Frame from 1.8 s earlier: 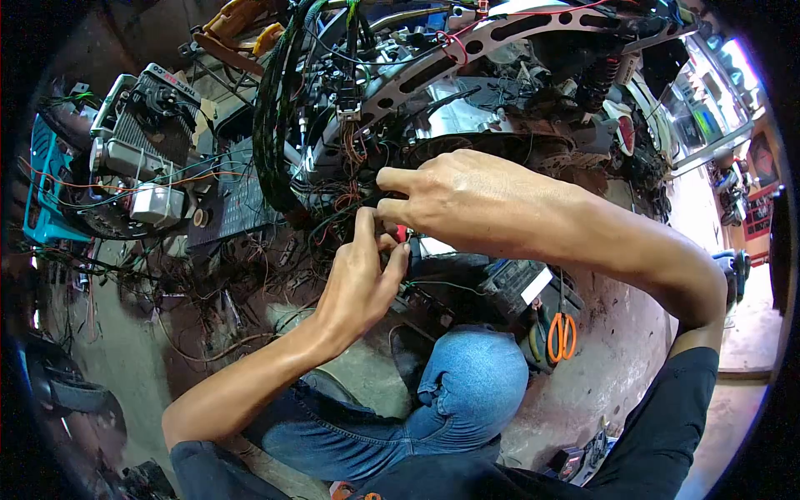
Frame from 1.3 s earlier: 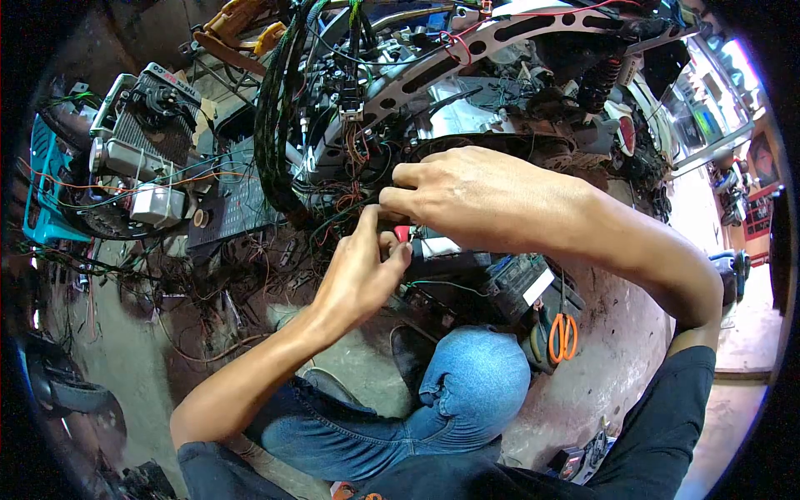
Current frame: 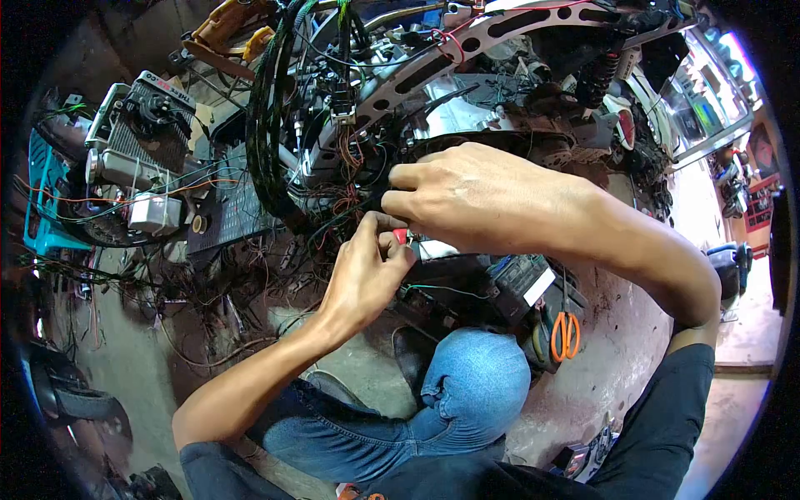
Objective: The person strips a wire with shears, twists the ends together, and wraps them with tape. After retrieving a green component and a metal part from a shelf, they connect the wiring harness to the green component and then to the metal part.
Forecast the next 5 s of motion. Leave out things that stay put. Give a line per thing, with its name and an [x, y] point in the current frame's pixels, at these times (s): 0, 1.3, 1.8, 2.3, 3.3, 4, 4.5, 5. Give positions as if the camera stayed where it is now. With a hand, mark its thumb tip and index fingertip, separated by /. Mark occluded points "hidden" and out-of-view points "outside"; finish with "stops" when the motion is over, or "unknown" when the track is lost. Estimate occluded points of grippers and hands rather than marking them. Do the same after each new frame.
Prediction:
blue-handled screwdriver: hidden hidden hidden hidden hidden hidden [403, 232] [498, 165]
left hand: [405, 247]/[392, 233] [411, 243]/[391, 225] [410, 240]/[392, 227] [408, 243]/[392, 231] [399, 242]/[393, 235] [393, 239]/[385, 230] [397, 239]/[383, 222] [383, 253]/[389, 219]
right hand: [427, 223]/[415, 207] [434, 236]/[436, 224] [419, 228]/[415, 209] [430, 225]/[431, 207] [419, 231]/[438, 220] [418, 231]/[427, 218] [435, 222]/[445, 213] [502, 179]/[523, 169]

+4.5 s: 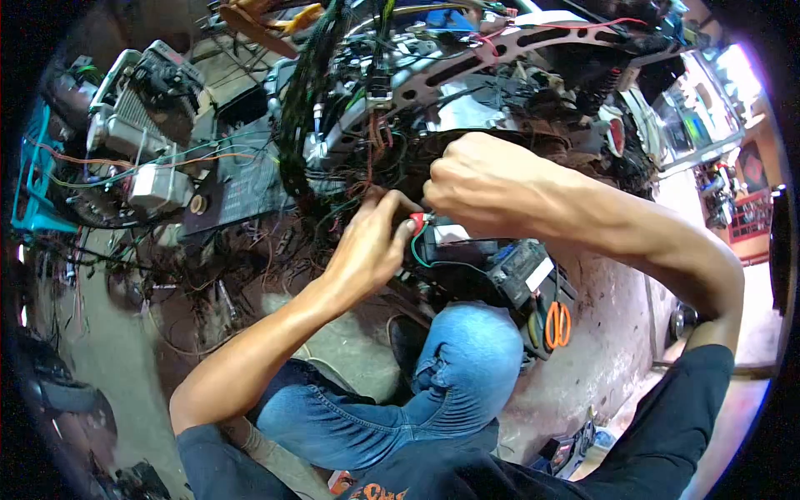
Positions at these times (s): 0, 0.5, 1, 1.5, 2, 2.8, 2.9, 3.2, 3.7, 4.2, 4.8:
blue-handled screwdriver: [429, 214] [524, 158] hidden hidden hidden hidden hidden hidden hidden hidden hidden
left hand: [417, 222]/[403, 205] [407, 233]/[413, 202] [242, 280]/[252, 272] [249, 348]/[252, 341] [316, 377]/[303, 353] [280, 435]/[268, 429] [270, 445]/[259, 441] [251, 462]/[242, 460] [220, 469]/[215, 466] [223, 439]/[213, 432] [224, 355]/[212, 341]
right hand: [459, 206]/[468, 199] [529, 170]/[542, 163] [556, 297]/[557, 291] [576, 272]/[567, 272] [497, 341]/[489, 340] [399, 287]/[395, 297] [351, 310]/[342, 318] [325, 337]/[316, 331] [304, 348]/[284, 324] [298, 334]/[298, 326] [316, 329]/[299, 317]

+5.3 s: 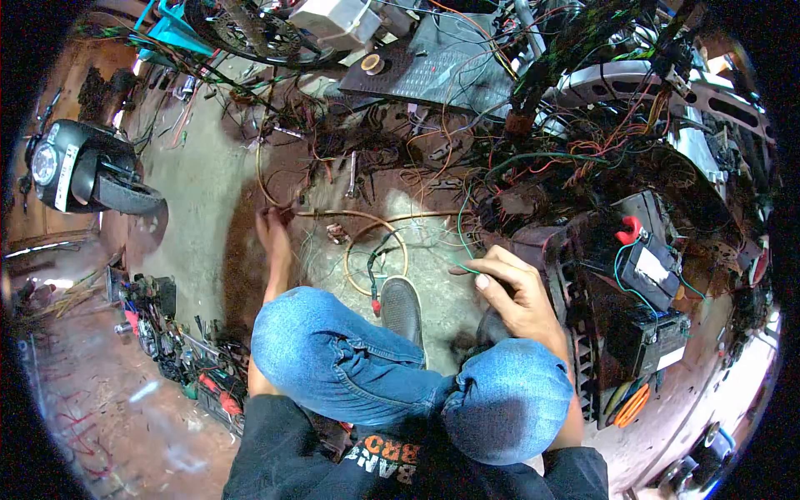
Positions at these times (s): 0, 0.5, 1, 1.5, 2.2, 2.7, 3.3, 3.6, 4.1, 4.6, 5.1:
short green wire: [461, 225] [461, 219] [469, 222] [473, 217] [356, 197] [449, 201] [438, 189] [470, 178] [480, 204] [480, 210] [457, 230]
thin gray-brown wire: hidden hidden hidden [281, 236] [284, 171] [271, 235] [314, 248] [371, 264] [538, 260] [555, 256] [507, 295]
left hand: [272, 208]/[275, 204] [259, 243]/[239, 245] [325, 224]/[318, 213] [225, 178]/[227, 187] [157, 95]/[152, 109] [143, 225]/[156, 238] [175, 195]/[178, 196] [219, 189]/[234, 174] [535, 267]/[535, 273] [562, 286]/[558, 275] [518, 236]/[518, 239]
right hand: [472, 285]/[465, 265] [480, 281]/[466, 260] [480, 281]/[478, 270] [505, 270]/[493, 266] [364, 245]/[362, 231] [455, 273]/[436, 267] [425, 239]/[398, 227] [502, 236]/[475, 229] [520, 328]/[498, 326] [526, 333]/[513, 345] [549, 322]/[511, 313]

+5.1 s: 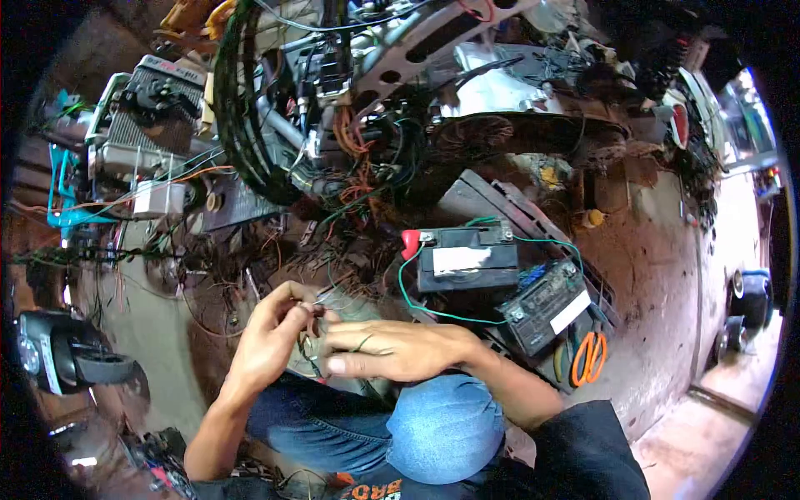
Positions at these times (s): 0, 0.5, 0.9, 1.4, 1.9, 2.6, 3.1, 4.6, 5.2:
short green wire: [322, 304] [344, 302] stops
thin gray-brown wire: [344, 347] [354, 333] [345, 308] [363, 316] [361, 315] [365, 311] [369, 309] [360, 312] [295, 330]
left hand: [310, 307]/[316, 307] [339, 331]/[351, 339] [332, 304]/[341, 306] [350, 298]/[350, 309] [348, 312]/[351, 324] [359, 307]/[362, 319] [355, 304]/[354, 322] [365, 314]/[358, 311] [309, 326]/[307, 325]
right hand: [335, 367]/[332, 365] [375, 346]/[369, 329] [380, 333]/[364, 316] [380, 336]/[370, 329] [370, 326]/[373, 314] [375, 317]/[362, 317] [383, 314]/[366, 307] [375, 323]/[355, 324] [452, 137]/[459, 137]

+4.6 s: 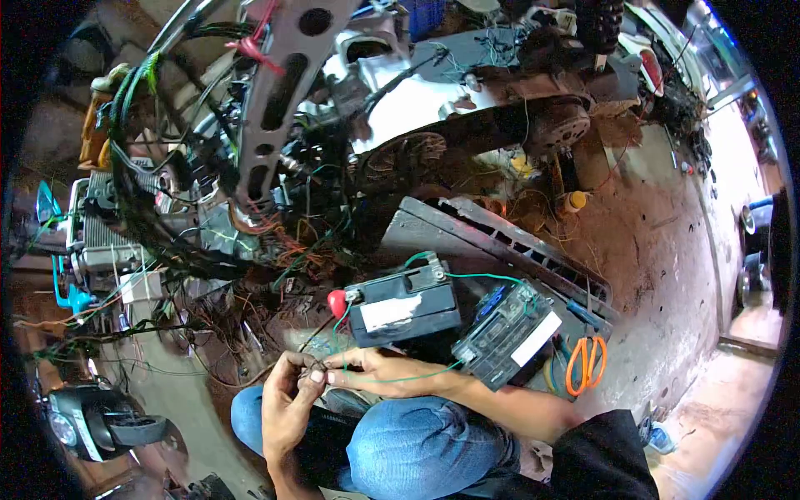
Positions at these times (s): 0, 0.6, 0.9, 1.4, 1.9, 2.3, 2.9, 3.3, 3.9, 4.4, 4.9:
thin gray-brown wire: [318, 367] [256, 396] [260, 399] [256, 406] [259, 407] [261, 407] [260, 413] [262, 413] stops
left hand: [320, 371]/[315, 368] [264, 392]/[266, 390] [270, 395]/[271, 391] [269, 405]/[267, 401] unknown
right hand: [329, 378]/[320, 376] [314, 209]/[339, 195] [297, 183]/[321, 165] [312, 181]/[343, 160] [314, 181]/[356, 167] [310, 178]/[348, 164] [318, 183]/[346, 174] [312, 191]/[341, 171] [302, 192]/[331, 171] [317, 189]/[352, 192] [313, 189]/[356, 190]

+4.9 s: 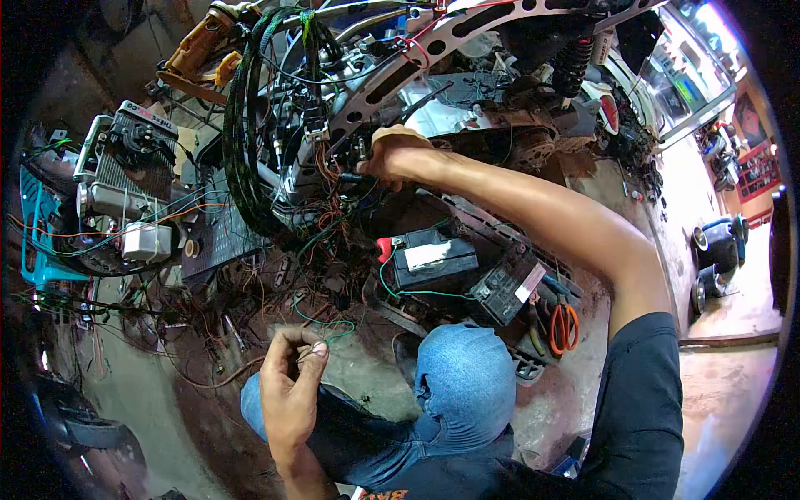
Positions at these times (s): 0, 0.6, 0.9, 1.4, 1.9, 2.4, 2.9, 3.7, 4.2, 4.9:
right hand: [357, 167]/[388, 174] [354, 172]/[385, 178] [357, 177]/[389, 185] [353, 175]/[386, 182] [353, 168]/[380, 165] [353, 162]/[368, 149] [362, 164]/[383, 157] [370, 159]/[383, 122] [369, 168]/[376, 127] [380, 174]/[378, 139]

